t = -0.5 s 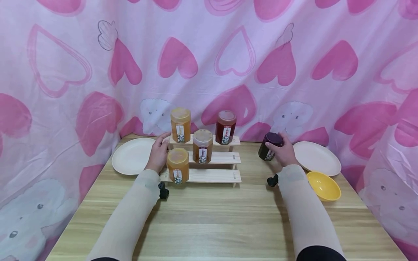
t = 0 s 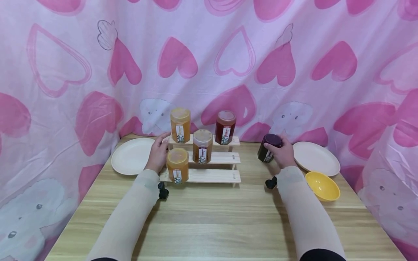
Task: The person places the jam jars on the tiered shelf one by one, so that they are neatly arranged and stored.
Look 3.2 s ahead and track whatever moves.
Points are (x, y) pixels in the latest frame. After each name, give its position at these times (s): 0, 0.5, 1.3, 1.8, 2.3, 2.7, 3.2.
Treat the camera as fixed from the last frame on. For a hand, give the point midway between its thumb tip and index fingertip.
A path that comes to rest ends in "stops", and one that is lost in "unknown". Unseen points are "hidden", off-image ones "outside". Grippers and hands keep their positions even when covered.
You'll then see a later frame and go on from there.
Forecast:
dark purple jam jar: (269, 148) (264, 154) (245, 166) (229, 167) (224, 168) stops
right hand: (272, 139) (267, 143) (245, 156) (229, 158) (224, 159) stops

